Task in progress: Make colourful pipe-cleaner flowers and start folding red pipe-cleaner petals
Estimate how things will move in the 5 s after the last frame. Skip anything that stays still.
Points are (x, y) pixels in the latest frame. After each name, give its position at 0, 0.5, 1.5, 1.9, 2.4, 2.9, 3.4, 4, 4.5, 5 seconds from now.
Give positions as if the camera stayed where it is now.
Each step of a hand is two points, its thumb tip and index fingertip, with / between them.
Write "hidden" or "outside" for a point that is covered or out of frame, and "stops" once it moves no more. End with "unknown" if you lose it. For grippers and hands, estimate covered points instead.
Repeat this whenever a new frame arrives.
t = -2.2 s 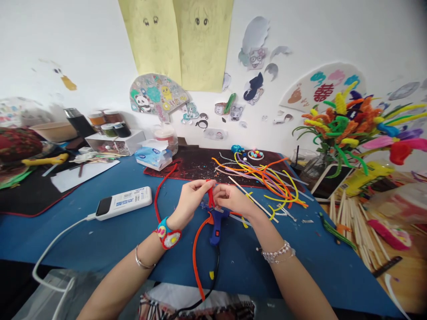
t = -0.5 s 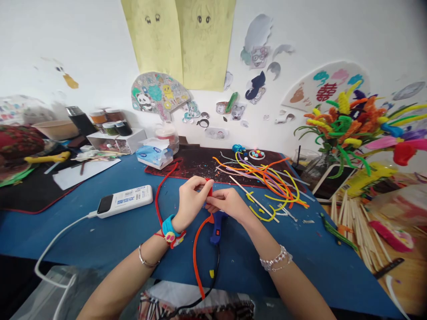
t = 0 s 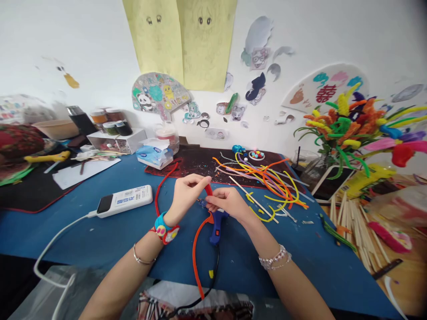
folded red pipe-cleaner petal: (209, 189) (210, 189) (207, 189) (206, 189) (205, 188) (205, 188) (207, 186) (201, 180) (184, 176) (194, 178)
left hand: (210, 178)/(208, 188) (213, 182)/(215, 177) (211, 176)/(214, 184) (209, 177)/(211, 184) (208, 178)/(211, 185) (209, 178)/(212, 184) (209, 176)/(216, 179) (203, 173)/(207, 178) (189, 167)/(192, 173) (198, 173)/(200, 181)
right hand: (206, 198)/(207, 202) (206, 196)/(207, 204) (206, 197)/(207, 208) (206, 197)/(209, 206) (206, 199)/(209, 207) (206, 199)/(208, 208) (208, 196)/(212, 207) (212, 199)/(215, 213) unknown

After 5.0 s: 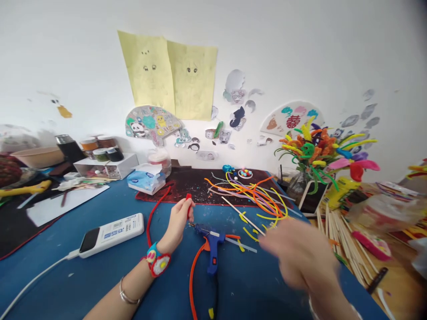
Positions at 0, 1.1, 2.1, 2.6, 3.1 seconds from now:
folded red pipe-cleaner petal: (189, 204) (197, 213) (193, 213) (187, 213) (190, 215)
bunch of yellow, orange and lilac pipe cleaners: (256, 199) (255, 197) (260, 207) (255, 210) (256, 213)
left hand: (192, 198)/(194, 206) (200, 207)/(201, 217) (196, 207)/(196, 215) (193, 205)/(194, 213) (196, 207)/(196, 216)

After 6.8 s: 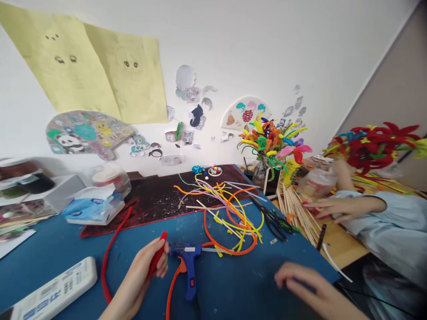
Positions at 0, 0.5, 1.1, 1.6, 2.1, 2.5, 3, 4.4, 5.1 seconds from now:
folded red pipe-cleaner petal: (157, 252) (169, 245) (177, 219) (166, 212) (189, 227) (191, 229) (191, 231) hidden (170, 205)
black-handled scissors: (270, 219) (268, 215) (224, 215) (190, 218) (199, 209) (204, 207) (205, 207) (187, 227) (189, 223)
left hand: (167, 237)/(168, 252) (177, 238)/(179, 245) (180, 211)/(190, 215) (171, 206)/(172, 211) (193, 224)/(195, 227) (197, 228)/(193, 228) (195, 231)/(193, 229) unknown

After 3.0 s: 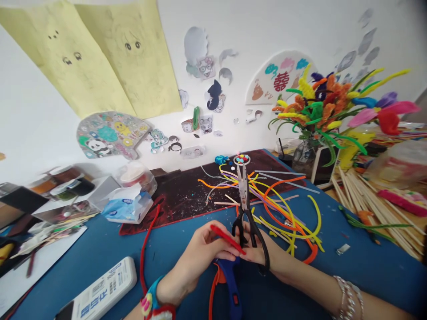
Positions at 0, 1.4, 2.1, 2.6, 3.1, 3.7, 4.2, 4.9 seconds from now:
folded red pipe-cleaner petal: (227, 239) hidden (197, 210) (193, 202) (197, 203) (221, 222) (216, 218) (176, 208)
black-handled scissors: (246, 212) (227, 246) (227, 237) (227, 244) (225, 239) (239, 228) (249, 214) (226, 248)
right hand: (239, 255)/(236, 236) (260, 290)/(236, 295) (256, 259)/(231, 284) (255, 267)/(231, 290) (257, 267)/(236, 294) (252, 242)/(246, 266) (255, 209)/(252, 203) (186, 214)/(181, 225)

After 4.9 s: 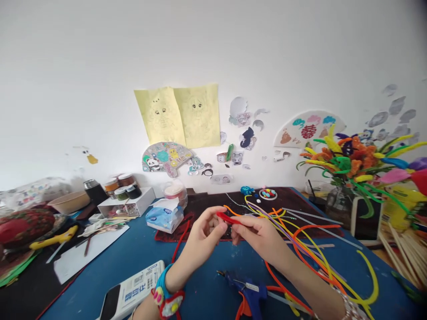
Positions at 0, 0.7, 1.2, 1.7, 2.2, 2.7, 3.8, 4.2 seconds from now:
folded red pipe-cleaner petal: (226, 219) (224, 222) (191, 222) (192, 212) (222, 228) (222, 232) (227, 228) (230, 233)
long red pipe cleaner: (178, 247) (178, 247) (172, 279) (199, 271) (224, 275) (238, 230) (264, 250) (300, 302)
left hand: (228, 222)/(227, 211) (228, 225)/(232, 236) (193, 226)/(189, 226) (199, 217)/(195, 225) (240, 235)/(235, 238) (221, 222)/(237, 221) (228, 229)/(229, 237) (231, 236)/(230, 242)
right hand: (233, 225)/(228, 233) (250, 213)/(249, 232) (251, 226)/(253, 244) (241, 225)/(237, 233) (241, 223)/(236, 230) (242, 235)/(237, 242) (240, 240)/(239, 250) (240, 238)/(236, 249)

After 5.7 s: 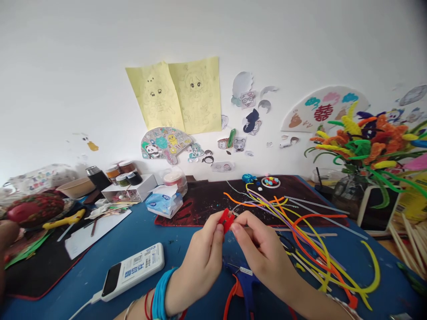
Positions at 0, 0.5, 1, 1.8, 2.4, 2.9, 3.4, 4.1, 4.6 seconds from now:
folded red pipe-cleaner petal: (227, 221) (229, 221) (223, 217) (225, 216) (231, 220) (232, 219) (220, 210) (226, 213) (224, 217)
long red pipe cleaner: (292, 313) (225, 216) (230, 219) (275, 270) (273, 269) (263, 253) (256, 242) (257, 239) (257, 234)
left hand: (223, 229)/(231, 215) (229, 236)/(235, 229) (222, 228)/(227, 229) (222, 226)/(228, 225) (224, 228)/(230, 231) (228, 227)/(233, 234) (215, 215)/(221, 211) (222, 221)/(228, 218) (224, 215)/(232, 209)
right hand: (233, 226)/(234, 239) (234, 223)/(232, 232) (233, 221)/(242, 240) (237, 219)/(239, 238) (237, 221)/(240, 240) (236, 216)/(241, 235) (237, 217)/(235, 233) (239, 214)/(237, 229) (238, 219)/(235, 235)

